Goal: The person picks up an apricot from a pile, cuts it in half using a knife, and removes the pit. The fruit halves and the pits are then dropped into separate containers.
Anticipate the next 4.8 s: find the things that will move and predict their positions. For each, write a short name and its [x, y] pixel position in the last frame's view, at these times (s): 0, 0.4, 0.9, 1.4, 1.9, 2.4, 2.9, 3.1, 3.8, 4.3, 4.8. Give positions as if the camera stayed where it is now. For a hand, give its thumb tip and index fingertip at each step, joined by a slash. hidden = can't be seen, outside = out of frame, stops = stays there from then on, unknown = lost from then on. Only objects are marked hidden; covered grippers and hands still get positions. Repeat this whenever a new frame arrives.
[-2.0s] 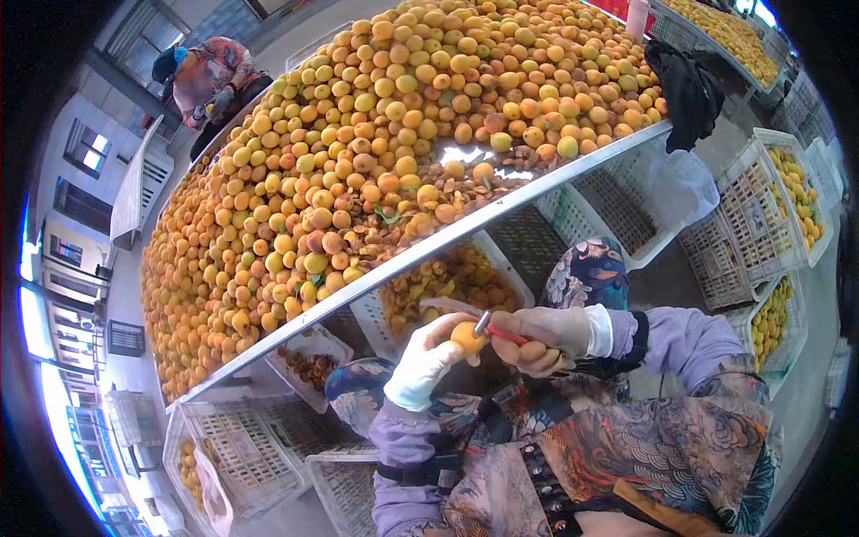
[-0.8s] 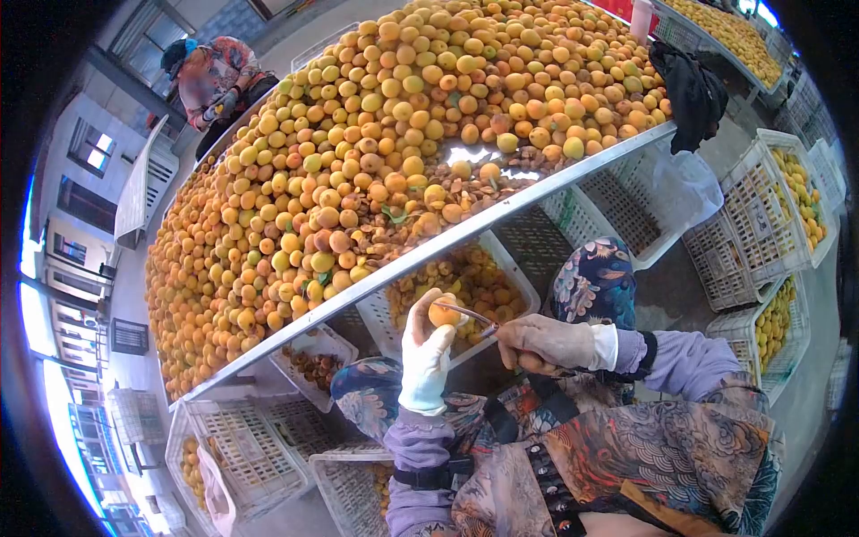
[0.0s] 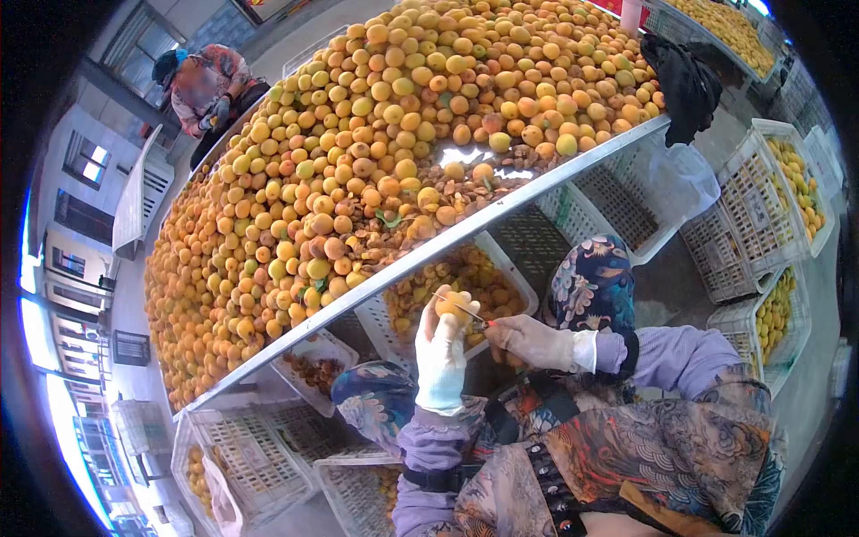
red-handled knife: [486, 322] [473, 309] [472, 312] [472, 312] [471, 315] [454, 312] [463, 283] [460, 288] [458, 275] [485, 236] [501, 258]
orange apricot: [454, 307] [442, 294] [445, 295] [452, 297] [453, 304] [446, 298] [455, 314] [455, 316] [419, 319] [460, 327] [480, 321]
left hand: [447, 313]/[447, 290] [444, 302]/[439, 279] [431, 298]/[449, 286] [448, 298]/[459, 291] [436, 297]/[461, 300] [418, 302]/[449, 292] [458, 316]/[448, 301] [456, 317]/[454, 306] [392, 318]/[423, 301] [424, 314]/[472, 319] [450, 302]/[489, 316]
right hand: [486, 329]/[497, 353] [474, 314]/[483, 337] [473, 321]/[478, 342] [471, 319]/[473, 337] [470, 322]/[470, 335] [464, 320]/[472, 357] [457, 301]/[465, 304] [454, 303]/[458, 309] [454, 292]/[455, 281] [462, 262]/[462, 271] [469, 277]/[477, 292]

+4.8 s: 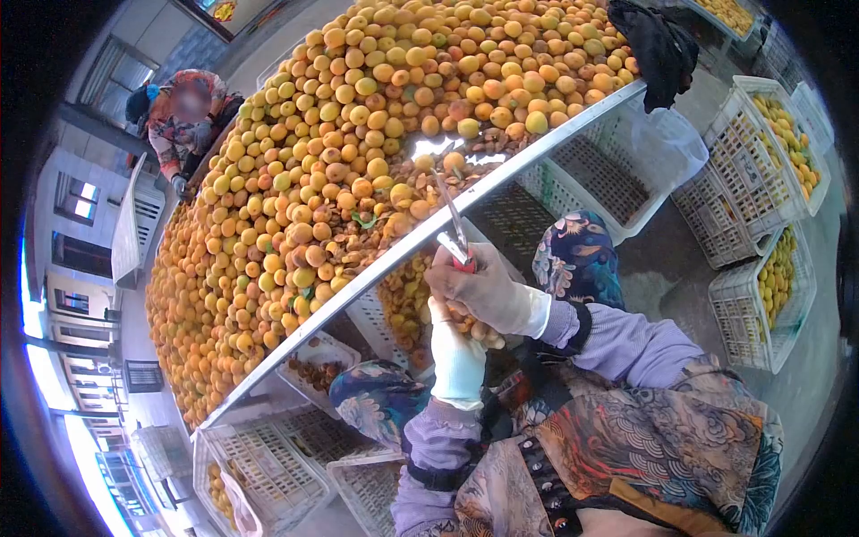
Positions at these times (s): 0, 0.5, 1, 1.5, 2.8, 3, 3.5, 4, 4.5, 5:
red-handled knife: [460, 251] [482, 218] [500, 203] [488, 168] [488, 166] [485, 169] [456, 204] [463, 298] [454, 325] [484, 238]
orange apricot: [458, 314] [469, 311] [471, 295] [441, 253] hidden hidden hidden hidden hidden hidden
orange apricot: hidden hidden hidden hidden hidden [377, 167] [407, 215] [428, 293] [423, 305] [442, 318]
left hand: [426, 298]/[466, 308] [441, 297]/[477, 308] [443, 284]/[476, 288] [441, 251]/[443, 239] [385, 164]/[361, 161] [389, 171]/[364, 169] [409, 225]/[390, 197] [419, 312]/[413, 268] [423, 325]/[409, 284] [439, 338]/[435, 296]
right hand: [427, 275]/[441, 288] [461, 227]/[474, 257] [477, 204]/[484, 225] [466, 169]/[472, 190] [480, 171]/[475, 185] [478, 173]/[472, 180] [464, 206]/[456, 235] [474, 297]/[476, 334] [464, 320]/[470, 355] [476, 260]/[466, 295]

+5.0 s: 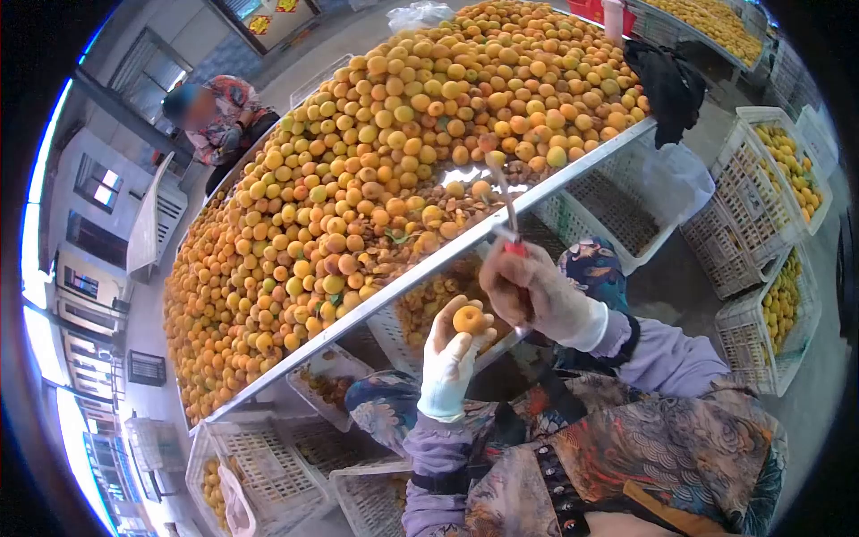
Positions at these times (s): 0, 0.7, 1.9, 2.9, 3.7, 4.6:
red-handled knife: [514, 242] [523, 224] [485, 324] [479, 317] [481, 316] [475, 297]
orange apricot: [468, 320] [502, 328] hidden [461, 304] [465, 303] [448, 308]
left hand: [467, 335]/[463, 301] [505, 338]/[498, 308] unknown
right hand: [508, 258]/[495, 291] [510, 229]/[515, 264] [492, 319]/[507, 359] [483, 314]/[497, 352] [483, 315]/[493, 351] [484, 298]/[485, 335]

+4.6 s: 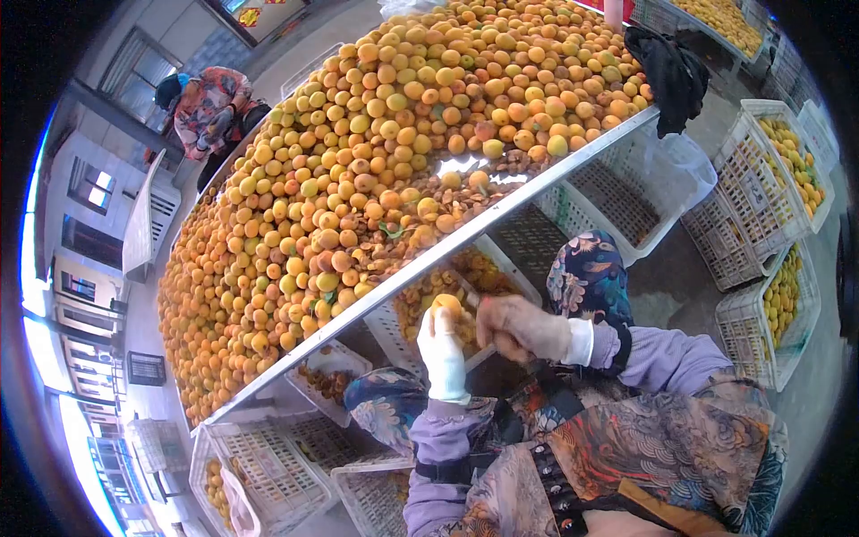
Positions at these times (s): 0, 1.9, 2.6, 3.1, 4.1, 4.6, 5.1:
red-handled knife: [474, 298] [491, 228] [521, 213] [512, 221] [521, 178] [535, 163] [520, 176]
orange apricot: [446, 307] [467, 327] [490, 317] [492, 310] [477, 271] hidden hidden
left hand: [439, 308]/[456, 303] [483, 322]/[460, 304] [463, 296]/[496, 301] [467, 291]/[500, 296] [453, 257]/[483, 259] [385, 212]/[382, 217] [405, 223]/[387, 218]
right hand: [484, 300]/[485, 336] [466, 251]/[463, 266] [498, 217]/[515, 250] [484, 235]/[490, 258] [501, 174]/[506, 203] [517, 160]/[515, 179] [501, 181]/[500, 199]

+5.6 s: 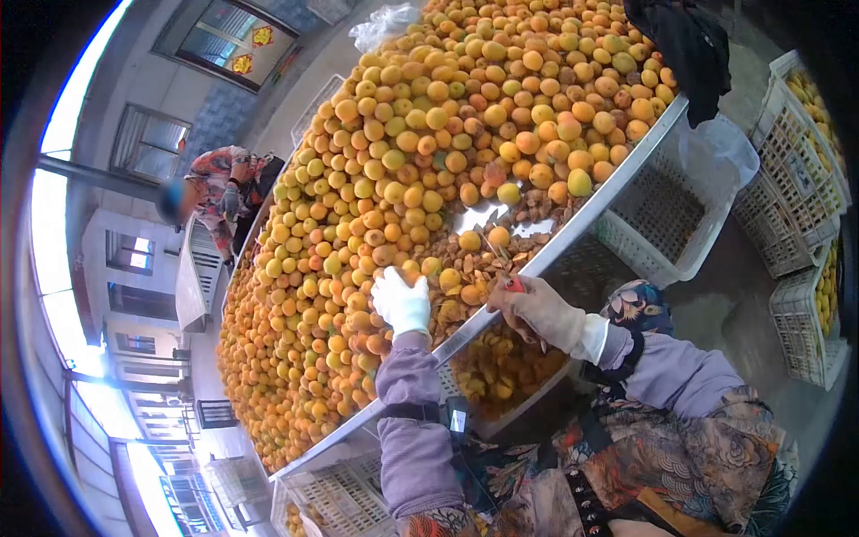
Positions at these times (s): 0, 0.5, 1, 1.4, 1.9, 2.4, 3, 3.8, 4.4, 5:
red-handled knife: [514, 282] [482, 365] [487, 395] [489, 397] [490, 411] [491, 414] [500, 405] [504, 404] [510, 405] [501, 408]
orange apricot: [408, 273] [437, 357] [449, 381] [452, 390] [458, 392] [465, 393] [482, 393] [484, 396] [486, 390] [492, 388]
left hand: [420, 278]/[395, 274] [428, 370]/[423, 342] [440, 394]/[441, 365] [440, 403]/[444, 371] [451, 404]/[460, 380] [454, 404]/[471, 383] [467, 396]/[495, 386] [462, 402]/[492, 386] [478, 396]/[493, 379] [471, 391]/[499, 385]
right hand: [493, 296]/[496, 303] [476, 377]/[486, 381] [481, 413]/[498, 416] [486, 412]/[503, 418] [481, 424]/[505, 431] [480, 426]/[505, 435] [489, 420]/[508, 428] [496, 423]/[505, 425] [501, 419]/[520, 426] [501, 411]/[511, 436]

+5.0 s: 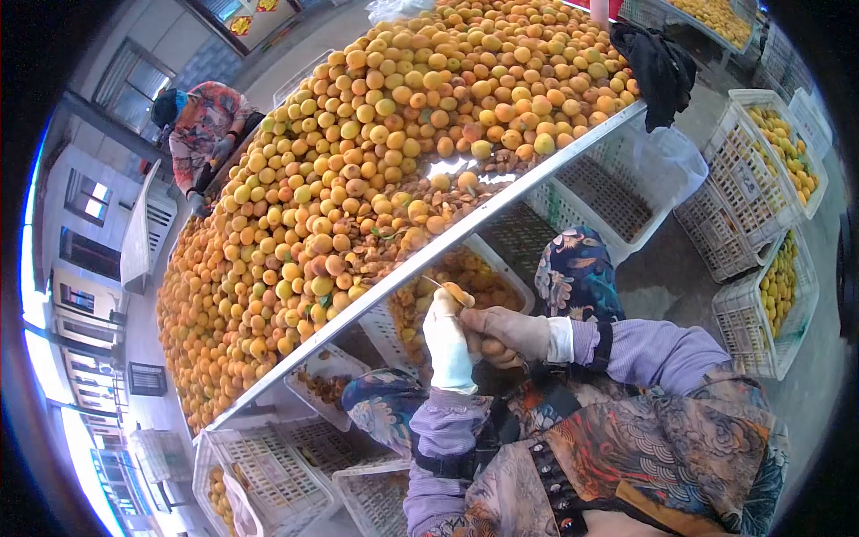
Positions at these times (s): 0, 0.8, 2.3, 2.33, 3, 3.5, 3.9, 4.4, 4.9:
red-handled knife: [466, 310] [461, 291] [479, 233] [479, 235] [481, 245] [505, 220] [503, 226] [505, 218] [507, 213]
orange apricot: [455, 295] [454, 317] [464, 331] [465, 330] [470, 317] [476, 311] [475, 313] [482, 307] [482, 295]
left hand: [435, 294]/[461, 296] [466, 321]/[445, 310] [437, 319]/[468, 322] [437, 318]/[469, 320] [446, 308]/[469, 300] [495, 314]/[482, 306] [467, 305]/[474, 295] [470, 299]/[481, 297] [483, 291]/[478, 281]
right hand: [466, 312]/[473, 347] [453, 299]/[459, 308] [458, 248]/[457, 267] [458, 250]/[457, 270] [461, 247]/[461, 265] [487, 221]/[501, 245] [482, 231]/[482, 258] [486, 226]/[483, 246] [488, 213]/[499, 234]

